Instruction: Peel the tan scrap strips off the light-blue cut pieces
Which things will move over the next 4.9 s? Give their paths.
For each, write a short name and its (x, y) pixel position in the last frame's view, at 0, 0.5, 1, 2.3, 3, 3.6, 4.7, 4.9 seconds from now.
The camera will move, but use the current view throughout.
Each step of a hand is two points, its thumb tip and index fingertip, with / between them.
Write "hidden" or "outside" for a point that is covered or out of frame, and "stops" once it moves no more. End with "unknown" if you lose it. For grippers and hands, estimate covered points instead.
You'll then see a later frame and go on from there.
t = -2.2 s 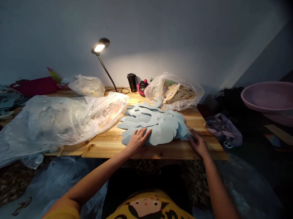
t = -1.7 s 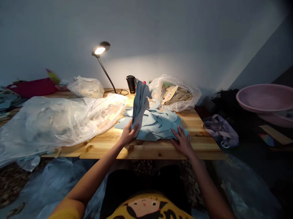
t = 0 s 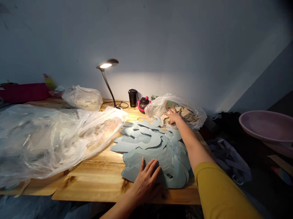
bunch of tan strips: (173, 117) (170, 116) (156, 131) (160, 130) stops
tan-backed notched strip: hidden hidden hidden (154, 147) (136, 140) (146, 174) (146, 197) (147, 197)
left hand: (161, 186)/(161, 168) (161, 186)/(161, 169) (162, 187)/(161, 172) (145, 151)/(148, 147) (130, 146)/(128, 143) (138, 172)/(139, 170) (130, 193)/(132, 183) (133, 196)/(134, 184)
right hand: (170, 123)/(164, 113) (163, 115)/(165, 112) (141, 144)/(142, 128) (163, 149)/(161, 142) (159, 175)/(156, 172) (157, 169)/(156, 168) (163, 194)/(163, 195) (161, 193)/(162, 194)

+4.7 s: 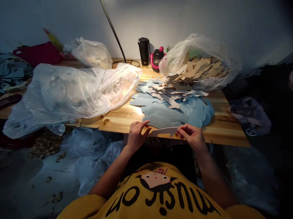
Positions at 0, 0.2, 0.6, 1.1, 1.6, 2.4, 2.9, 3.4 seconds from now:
tan-backed notched strip: (163, 131) (164, 131) (165, 124) (163, 124) (159, 122) (155, 126) (153, 134) (187, 136)
left hand: (151, 128)/(151, 123) (153, 129)/(153, 123) (141, 125)/(140, 120) (142, 127)/(141, 124) (145, 128)/(145, 124) (145, 124)/(143, 128) (163, 146)/(170, 140) (169, 108)/(183, 95)
right hand: (178, 130)/(177, 131) (176, 128)/(177, 130) (182, 125)/(183, 126) (179, 127)/(179, 129) (174, 126)/(175, 128) (170, 131)/(170, 134) (166, 141)/(165, 144) (207, 123)/(205, 128)

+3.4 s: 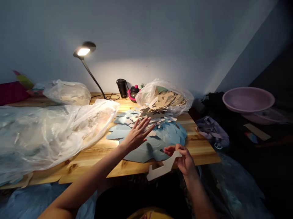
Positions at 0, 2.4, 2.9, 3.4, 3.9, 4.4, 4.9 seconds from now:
bunch of tan strips: (153, 115) (144, 115) (146, 118) stops
tan-backed notched strip: hidden hidden hidden (158, 124) (152, 129) (149, 150) (132, 202)
left hand: (146, 138)/(155, 125) (156, 116)/(155, 116) (152, 124)/(150, 122) (159, 125)/(155, 123) (147, 131)/(149, 126) (150, 154)/(153, 147) (149, 178)/(149, 183)
right hand: (178, 150)/(178, 155) (140, 116)/(141, 112) (142, 113)/(140, 107) unknown

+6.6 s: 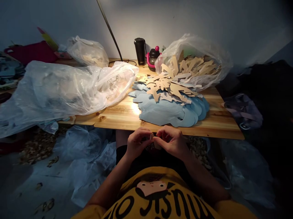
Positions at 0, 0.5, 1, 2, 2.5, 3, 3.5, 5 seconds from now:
tan-backed notched strip: (153, 140) (150, 138) (141, 133) (127, 131) (159, 137) (157, 123) (158, 121) (159, 120)
left hand: (154, 140)/(152, 135) (151, 139)/(150, 136) (132, 136)/(126, 136) (125, 131)/(118, 128) (161, 146)/(155, 129) (146, 118)/(142, 116) (147, 116)/(145, 116) (147, 114)/(147, 114)
right hand: (155, 138)/(159, 140) (154, 135)/(152, 137) (166, 129)/(168, 131) (168, 133)/(168, 132) (172, 137)/(171, 135) (172, 124)/(174, 119) (173, 124)/(171, 124) (174, 122)/(174, 122)

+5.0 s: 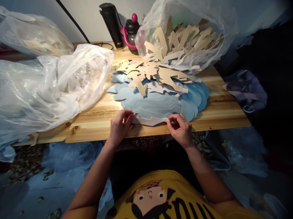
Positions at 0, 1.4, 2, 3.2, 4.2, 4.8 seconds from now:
tan-backed notched strip: (150, 121) (139, 121) (141, 122) (146, 125) (147, 126) (141, 125)
left hand: (133, 116)/(132, 116) (126, 122)/(125, 115) (127, 125)/(129, 122) (128, 138)/(128, 138) (138, 120)/(139, 125) (125, 132)/(126, 134)
right hand: (170, 121)/(169, 121) (143, 118)/(138, 116) (135, 124)/(136, 126) (150, 127)/(151, 125) (150, 127)/(150, 126) (147, 125)/(147, 125)

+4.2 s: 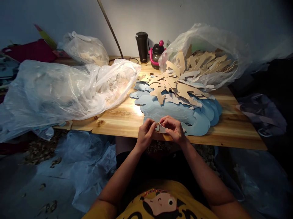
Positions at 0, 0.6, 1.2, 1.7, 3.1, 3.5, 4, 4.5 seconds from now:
tan-backed notched strip: (164, 129) (159, 127) (157, 126) (156, 125) (102, 102) stops
tan-backed notched strip: hidden hidden hidden hidden hidden (161, 90) (148, 125) (165, 144)
left hand: (156, 123)/(156, 128) (143, 131)/(144, 133) (147, 124)/(145, 128) (142, 123)/(141, 125) (108, 105)/(101, 100) (156, 94)/(160, 94) (155, 127)/(167, 121) (164, 144)/(177, 140)
right hand: (166, 131)/(165, 130) (163, 128)/(164, 128) (161, 128)/(157, 126) (160, 128)/(155, 124) (184, 121)/(182, 119) (173, 119)/(170, 118) (170, 133)/(166, 132) (170, 146)/(175, 149)

